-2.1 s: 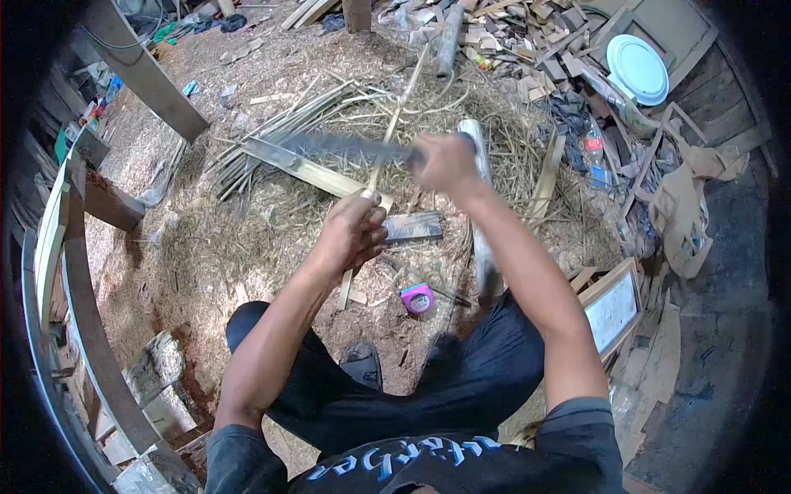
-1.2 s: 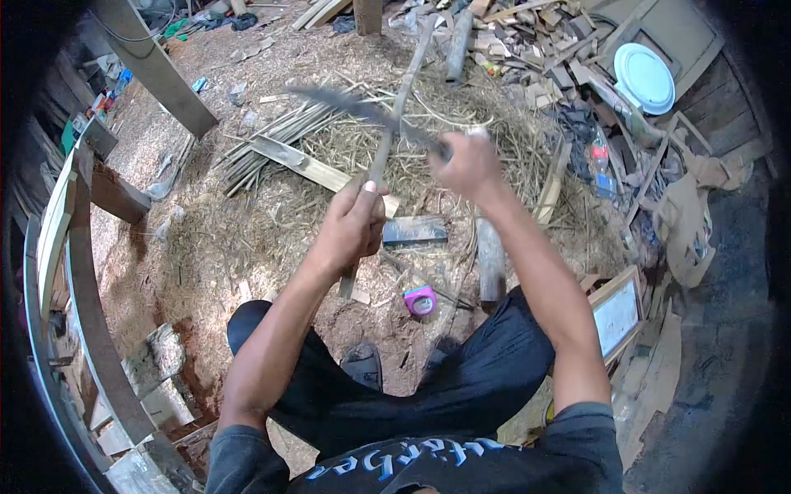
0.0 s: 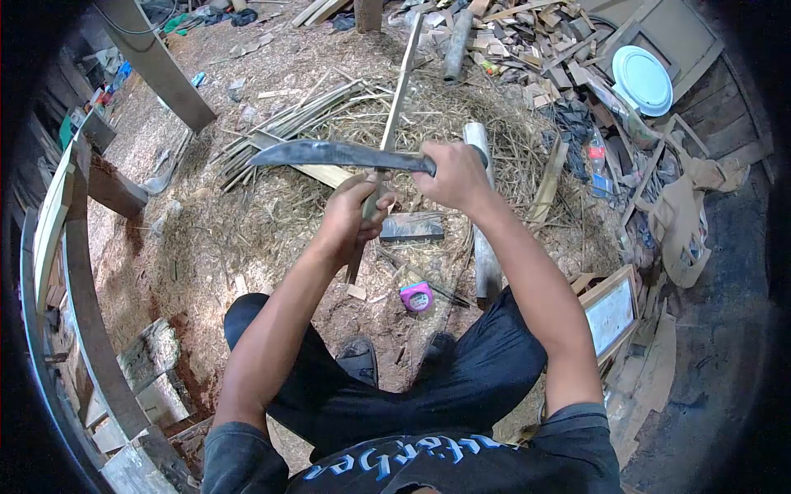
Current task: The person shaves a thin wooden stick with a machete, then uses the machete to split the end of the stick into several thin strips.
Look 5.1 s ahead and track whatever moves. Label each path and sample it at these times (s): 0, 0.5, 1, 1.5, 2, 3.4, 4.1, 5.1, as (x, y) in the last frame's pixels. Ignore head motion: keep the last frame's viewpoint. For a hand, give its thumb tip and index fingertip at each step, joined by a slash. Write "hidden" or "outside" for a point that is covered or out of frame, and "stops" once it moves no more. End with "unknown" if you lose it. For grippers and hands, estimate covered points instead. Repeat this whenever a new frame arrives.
machete with dark handle: (366, 157) (377, 132) (399, 108) (408, 99) (435, 83) (359, 141) (402, 106) (373, 145)
thin wooden stick: (387, 146) (396, 144) (388, 153) (398, 149) (404, 159) (367, 154) (381, 158) (377, 157)
left hand: (371, 175)/(390, 180) (385, 188)/(392, 198) (380, 192)/(384, 206) (381, 184)/(397, 194) (389, 186)/(402, 206) (361, 172)/(369, 158) (368, 183)/(376, 163) (360, 175)/(375, 159)
right hand: (416, 171)/(430, 167) (428, 160)/(437, 161) (437, 153)/(443, 151) (449, 138)/(459, 145) (416, 133)/(423, 133) (411, 167)/(423, 170) (436, 138)/(438, 144) (420, 153)/(431, 156)

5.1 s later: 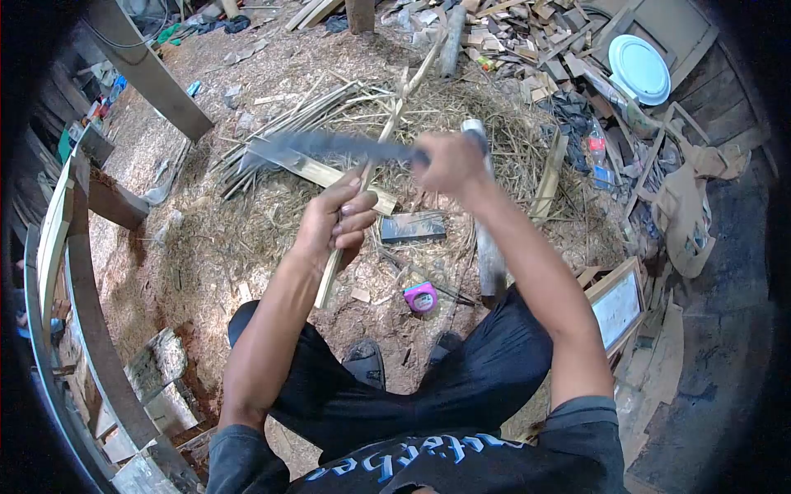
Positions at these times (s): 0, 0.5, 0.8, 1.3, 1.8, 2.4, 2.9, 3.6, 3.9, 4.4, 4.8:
machete with dark handle: (368, 148) (391, 106) (355, 155) (400, 99) (339, 183) (375, 129) (393, 123) (419, 90) (371, 116) (360, 170) (401, 133)
thin wooden stick: (372, 161) (380, 168) (382, 147) (379, 161) (377, 156) (378, 160) (381, 165) (406, 150) (392, 157) (382, 150) (381, 177)
left hand: (355, 179)/(370, 162) (374, 191)/(379, 169) (373, 174)/(377, 180) (367, 189)/(371, 166) (371, 188)/(373, 163) (367, 180)/(377, 161) (364, 188)/(374, 169) (388, 184)/(406, 180) (386, 181)/(401, 181) (378, 183)/(384, 191) (378, 201)/(391, 200)
right hand: (416, 154)/(427, 156) (431, 147)/(443, 153) (403, 169)/(416, 169) (428, 141)/(436, 146) (388, 187)/(400, 179) (418, 155)/(427, 161) (429, 148)/(435, 152) (422, 133)/(426, 143) (412, 151)/(423, 154) (415, 164)/(419, 161) (444, 147)/(449, 151)

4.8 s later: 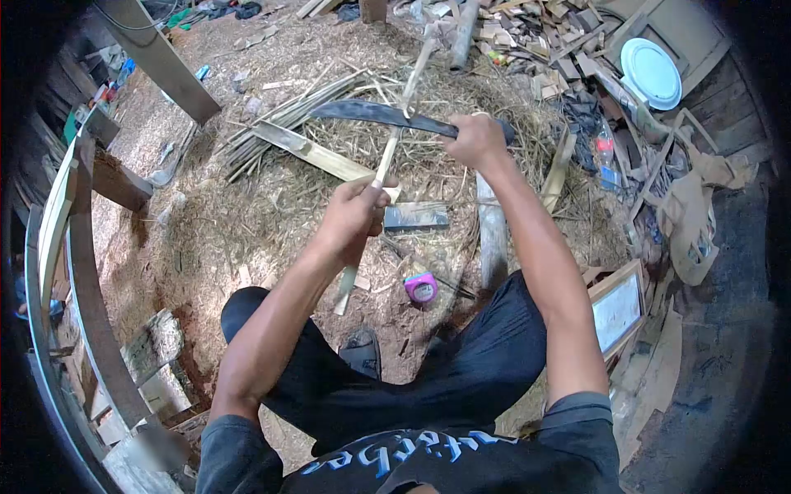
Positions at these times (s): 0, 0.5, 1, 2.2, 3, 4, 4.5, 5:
machete with dark handle: (408, 120) (350, 161) (390, 128) (397, 117) (396, 106) (389, 126) (427, 73) (432, 64)
thin wooden stick: (386, 161) (378, 142) (382, 155) (376, 151) (374, 167) (384, 169) (393, 124) (412, 92)
left hand: (381, 185)/(395, 185) (376, 168)/(379, 182) (381, 184)/(388, 182) (371, 169)/(382, 168) (371, 173)/(383, 162) (383, 186)/(394, 179) (399, 142)/(399, 135) (423, 132)/(415, 119)
right hand: (451, 135)/(456, 139) (396, 171)/(408, 167) (433, 143)/(439, 143) (417, 154)/(432, 158) (425, 152)/(436, 160) (425, 148)/(437, 150) (419, 121)/(422, 126) (414, 107)/(417, 106)

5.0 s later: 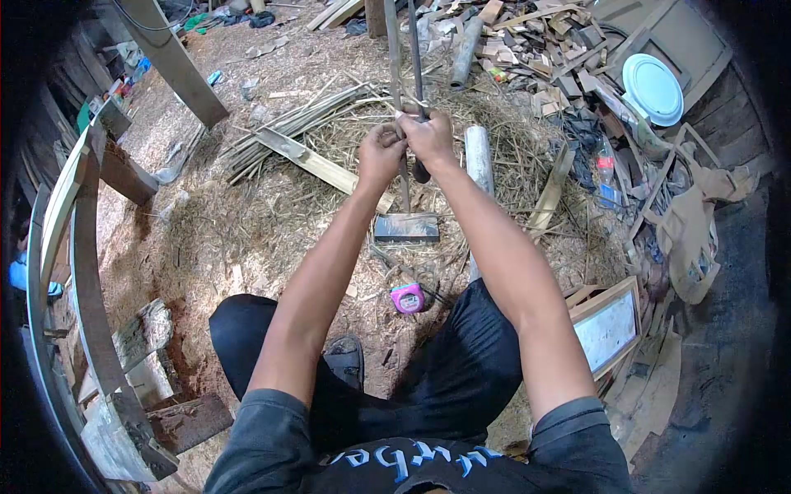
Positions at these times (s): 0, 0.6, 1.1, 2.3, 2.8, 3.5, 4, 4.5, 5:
machete with dark handle: (417, 74) (397, 141) (388, 138) (423, 160) (445, 160) (452, 163) (428, 174) (441, 176) (448, 172)
thin wooden stick: (398, 101) (385, 134) (365, 133) (406, 155) (411, 160) (412, 167) stops
left hand: (408, 141)/(401, 128) (397, 180)/(392, 166) (341, 75)/(355, 76) (394, 70)/(407, 98) (390, 74)/(403, 106) (398, 82)/(407, 106) stops
right hand: (398, 115)/(402, 115) (384, 163)/(392, 166) (380, 173)/(391, 176) (420, 192)/(424, 182) (433, 188)/(437, 192) (438, 188)/(440, 189) (418, 203)/(418, 200) (436, 205)/(432, 207) (435, 203)/(435, 204)

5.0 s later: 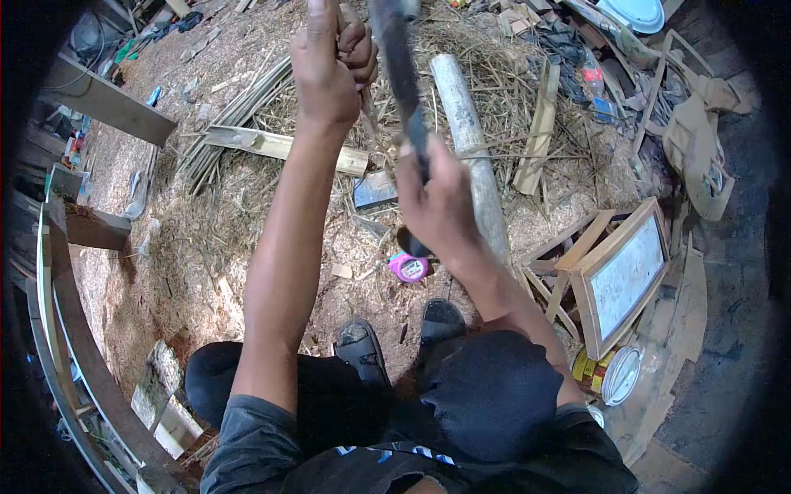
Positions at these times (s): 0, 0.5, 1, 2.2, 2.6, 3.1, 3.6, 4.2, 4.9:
machete with dark handle: (410, 109) (395, 123) (424, 104) (394, 149) (400, 141) (399, 159) (424, 122) (400, 144) (398, 164)
thin wooden stick: (359, 116) (355, 111) (359, 107) (371, 112) (384, 142) (378, 111) (377, 121) (382, 123) (381, 126)
right hand: (402, 156)/(403, 157) (405, 169)/(404, 175) (412, 153)/(399, 161) (400, 183)/(403, 185) (397, 176)/(400, 181) (408, 187)/(412, 194) (407, 164)/(413, 175) (404, 188)/(411, 180) (402, 191)/(405, 190)

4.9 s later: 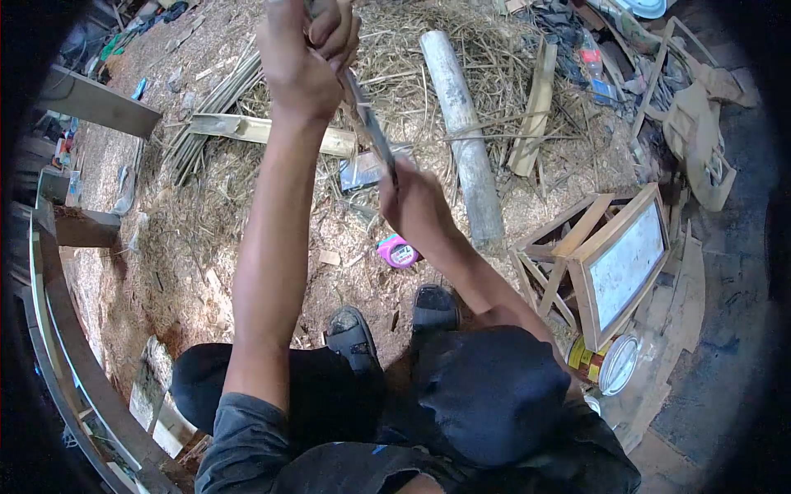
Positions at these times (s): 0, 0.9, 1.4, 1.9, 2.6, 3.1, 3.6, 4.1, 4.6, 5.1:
machete with dark handle: (381, 144) (382, 136) (380, 113) (382, 141) (368, 135) (373, 143) (380, 154) (388, 145) (395, 156) (390, 152)
thin wooden stick: (351, 101) (352, 96) (350, 112) (353, 123) (335, 105) (336, 103) (347, 106) (360, 107) (377, 115) (363, 96)
left hand: outside/(313, 40) outside/(319, 22) outside/(321, 19) outside/(308, 22) (243, 4)/(287, 37) (257, 0)/(294, 33) outside/(303, 36) outside/(314, 37) outside/(342, 20) outside/(326, 17)
right hand: (385, 174)/(389, 173) (386, 168)/(395, 179) (379, 159)/(385, 167) (392, 177)/(396, 187) (377, 168)/(384, 173) (388, 177)/(391, 186) (394, 185)/(404, 192) (398, 173)/(405, 180) (407, 177)/(409, 188) (400, 181)/(404, 188)

